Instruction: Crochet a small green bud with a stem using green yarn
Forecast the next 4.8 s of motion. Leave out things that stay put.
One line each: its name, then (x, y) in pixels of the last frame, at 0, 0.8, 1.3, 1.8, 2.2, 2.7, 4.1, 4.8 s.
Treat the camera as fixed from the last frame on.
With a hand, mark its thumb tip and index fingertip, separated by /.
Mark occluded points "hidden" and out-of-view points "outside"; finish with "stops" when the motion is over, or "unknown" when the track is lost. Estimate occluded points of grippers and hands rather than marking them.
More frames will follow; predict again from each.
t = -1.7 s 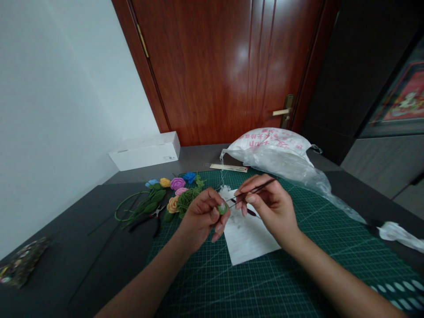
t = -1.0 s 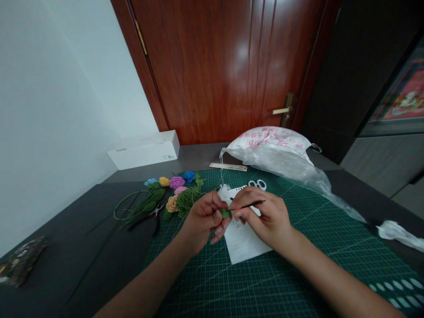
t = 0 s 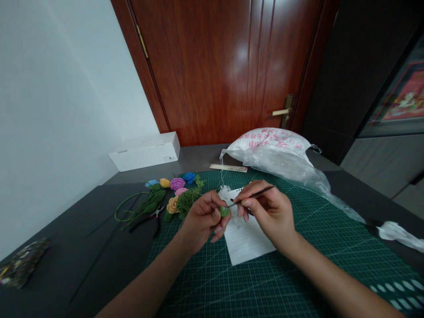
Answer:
black tweezers: (252, 196) (260, 199) (259, 199) (251, 223) (252, 213) (253, 200) (253, 209) (258, 207)
left hand: (222, 214)/(223, 210) (225, 212)/(220, 205) (225, 213)/(219, 208) (227, 214)/(218, 210) (222, 209)/(217, 206) stops
right hand: (242, 199)/(241, 202) (244, 204)/(243, 202) (246, 203)/(243, 201) (234, 220)/(227, 231) (237, 214)/(233, 216) (241, 205)/(238, 204) (241, 208)/(236, 213) (244, 207)/(239, 208)

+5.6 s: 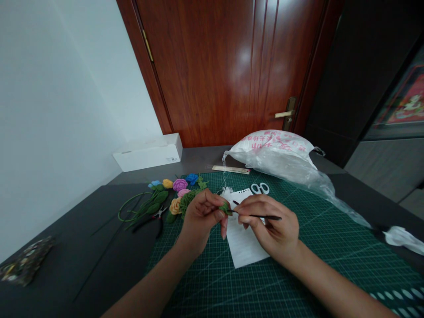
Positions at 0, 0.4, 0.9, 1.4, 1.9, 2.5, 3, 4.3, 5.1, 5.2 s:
black tweezers: (256, 216) (265, 209) (260, 209) (262, 207) (256, 211) (263, 209) (258, 214) (256, 229) (260, 214) (257, 223)
right hand: (241, 216)/(237, 219) (249, 210)/(245, 211) (246, 209)/(243, 213) (249, 209)/(244, 210) (244, 210)/(239, 214) (248, 208)/(247, 210) (243, 211)/(240, 213) (237, 226)/(231, 231) (245, 213)/(242, 219) (239, 219)/(234, 222)

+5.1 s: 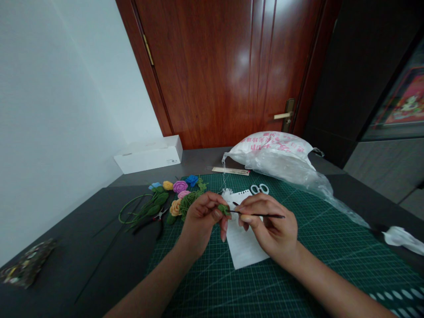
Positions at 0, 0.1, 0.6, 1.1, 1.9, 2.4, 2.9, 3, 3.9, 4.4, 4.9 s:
black tweezers: (258, 215) (256, 224) (254, 189) (245, 200) (249, 194) (245, 204) (255, 193) (258, 193) (252, 198) (257, 187) (255, 200)
left hand: (224, 210)/(226, 208) (226, 210)/(227, 209) (223, 204)/(224, 204) (225, 207)/(224, 206) (218, 194)/(229, 209) (225, 202)/(229, 209) (220, 197)/(225, 211) (220, 197)/(225, 213) (224, 198)/(229, 216) (226, 196)/(228, 213) (221, 196)/(222, 203)
right hand: (243, 214)/(240, 219) (238, 220)/(233, 223) (249, 187)/(240, 193) (226, 204)/(229, 207) (234, 195)/(240, 207) (231, 202)/(237, 210) (261, 180)/(238, 191) (254, 185)/(241, 190) (237, 202)/(242, 205) (254, 183)/(252, 184) (251, 205)/(252, 197)

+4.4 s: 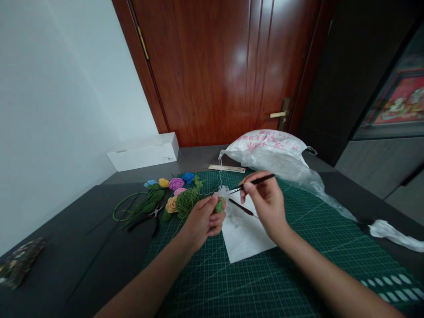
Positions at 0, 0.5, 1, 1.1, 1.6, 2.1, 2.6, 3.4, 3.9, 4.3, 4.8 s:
small green crocheted bud: (219, 206) (213, 204) (213, 201) (215, 200) (221, 204) (222, 211) (223, 213) (228, 218) (240, 208) (238, 208) (234, 206)
black tweezers: (252, 183) (250, 196) (252, 203) stops
crochet hook with dark red handle: (241, 208) (241, 208) (241, 208) (246, 203) (248, 210) (242, 201) (241, 201) (239, 206) (246, 199) (238, 203) (245, 198)
left hand: (222, 192)/(223, 208) (217, 192)/(218, 199) (214, 191)/(218, 193) (215, 192)/(221, 190) (223, 192)/(229, 209) (220, 198)/(230, 216) (224, 200)/(231, 218) (229, 203)/(234, 226) (228, 205)/(220, 216) (202, 196)/(193, 187) (224, 204)/(228, 187)
right hand: (249, 179)/(247, 180) (246, 202)/(247, 194) unknown

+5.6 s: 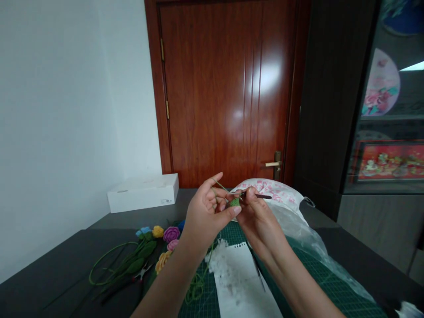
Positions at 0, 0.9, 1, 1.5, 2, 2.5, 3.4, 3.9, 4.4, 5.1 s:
small green crocheted bud: (235, 203) (248, 208) (244, 207) (236, 206) (241, 209) (243, 211) (245, 212) (243, 211) (241, 212) (239, 210)
crochet hook with dark red handle: (253, 195) (250, 196) (253, 194) (265, 196) (282, 201) (281, 198) (277, 192) (281, 195) (279, 194) (302, 200)
left hand: (243, 208)/(222, 174) (227, 191)/(232, 182) (232, 194)/(231, 175) (249, 213)/(229, 173) (255, 219)/(228, 172) (256, 222)/(235, 180) (246, 209)/(237, 183) (253, 220)/(235, 183) (253, 219)/(237, 185) (251, 215)/(236, 179)
right hand: (248, 190)/(245, 198) (252, 190)/(249, 196) (254, 190)/(251, 195) (259, 192)/(258, 197) (264, 199)/(267, 201) (271, 195)/(273, 200) (272, 191)/(271, 195) (275, 192)/(276, 199) (277, 191)/(275, 198) (280, 202)/(278, 203)

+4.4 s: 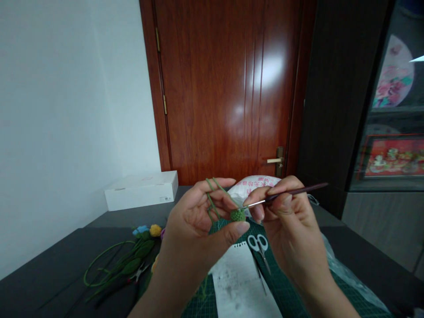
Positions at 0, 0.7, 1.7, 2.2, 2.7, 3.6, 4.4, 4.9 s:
small green crocheted bud: (238, 216) (236, 213) (230, 214) (232, 215) (228, 212) (227, 214) (227, 214) (230, 215)
crochet hook with dark red handle: (284, 195) (313, 204) (318, 228) (315, 238) (315, 252) (311, 232) (283, 217) (276, 205)
left hand: (252, 225)/(233, 184) (250, 219)/(232, 177) (240, 214)/(225, 184) (249, 219)/(219, 181) (240, 211)/(219, 181) (243, 215)/(218, 183) (238, 214)/(221, 192) (240, 218)/(226, 196)
right hand: (280, 192)/(278, 200) (284, 205)/(282, 206) (265, 223)/(270, 218) (277, 233)/(277, 220) (256, 238)/(265, 232) (270, 217)/(277, 225) (262, 204)/(270, 218) (264, 193)/(265, 211)

